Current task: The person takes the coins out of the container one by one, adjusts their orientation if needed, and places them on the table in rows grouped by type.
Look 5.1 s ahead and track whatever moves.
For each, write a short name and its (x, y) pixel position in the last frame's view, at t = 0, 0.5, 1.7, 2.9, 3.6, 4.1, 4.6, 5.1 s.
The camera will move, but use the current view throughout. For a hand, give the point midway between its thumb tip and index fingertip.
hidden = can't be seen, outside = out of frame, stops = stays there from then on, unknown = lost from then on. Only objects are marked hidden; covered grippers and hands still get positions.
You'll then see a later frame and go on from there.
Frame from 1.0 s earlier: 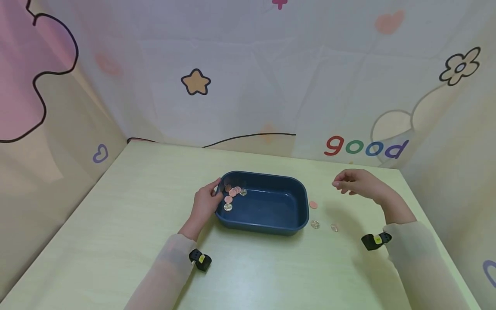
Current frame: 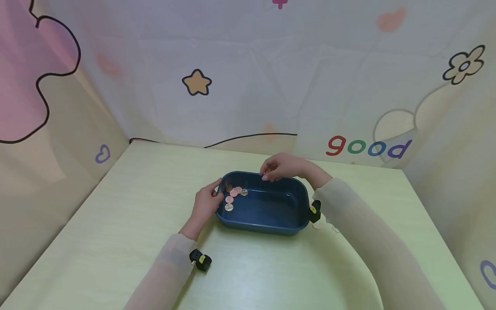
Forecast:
copper coin: (234, 193) (234, 193) (234, 195) (256, 185) (306, 190) (322, 199) (330, 203) (332, 205)
right hand: (264, 176) (246, 184) (237, 193) (260, 181) (305, 185) (320, 194) (328, 199) (331, 200)

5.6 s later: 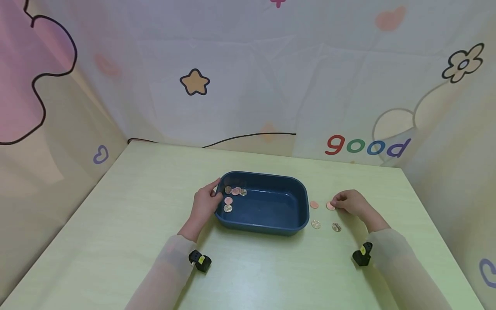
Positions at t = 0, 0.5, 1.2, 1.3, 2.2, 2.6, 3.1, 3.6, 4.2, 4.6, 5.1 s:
right hand: (330, 201) (329, 202) (329, 202) (329, 201) (335, 180) (321, 169) (285, 170) (261, 176) (246, 183) (243, 187) (239, 190)

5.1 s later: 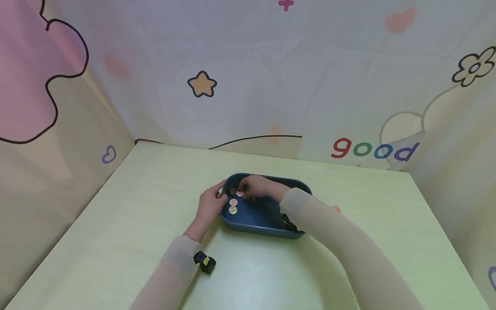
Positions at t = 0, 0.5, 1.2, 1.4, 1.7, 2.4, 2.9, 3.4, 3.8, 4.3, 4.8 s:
copper coin: (239, 194) (239, 194) (240, 196) (242, 198) (244, 200) (253, 188) (286, 186) (317, 192) (335, 198) (352, 209) (357, 211)
right hand: (244, 191) (241, 191) (244, 195) (245, 196) (247, 195) (256, 184) (288, 183) (316, 188) (333, 196) (351, 205) (356, 206)

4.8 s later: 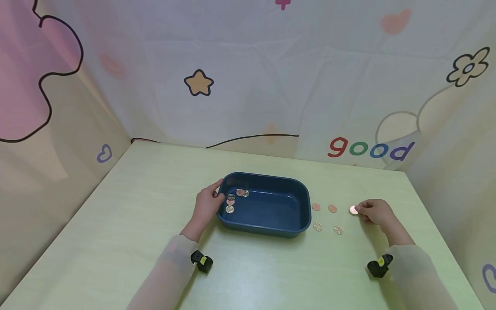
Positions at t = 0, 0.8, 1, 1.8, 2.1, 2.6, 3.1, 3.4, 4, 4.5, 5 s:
right hand: (353, 205) (351, 208) (351, 208) (351, 207) (348, 193) (323, 169) (284, 172) (266, 178) (244, 188) (237, 191) (236, 196)

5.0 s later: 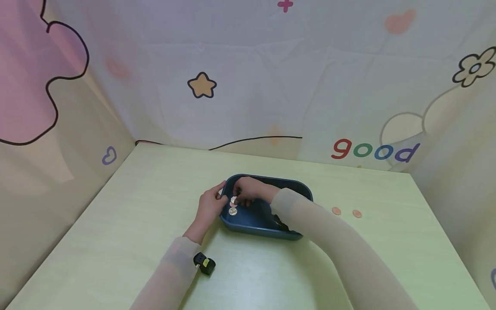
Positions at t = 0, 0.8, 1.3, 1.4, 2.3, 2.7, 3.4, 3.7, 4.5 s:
silver coin: (234, 200) (243, 193) (274, 187) (280, 188) (335, 203) (354, 214) (365, 231) stops
right hand: (239, 198) (248, 187) (276, 184) (282, 184) (333, 199) (351, 209) (362, 222) stops

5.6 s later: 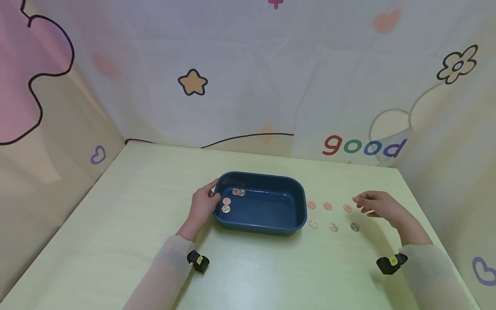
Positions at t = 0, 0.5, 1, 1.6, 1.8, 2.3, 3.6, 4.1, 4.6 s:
right hand: (351, 198) (325, 175) (298, 169) (272, 174) (265, 176) (252, 182) (240, 193) (237, 194) (237, 196)

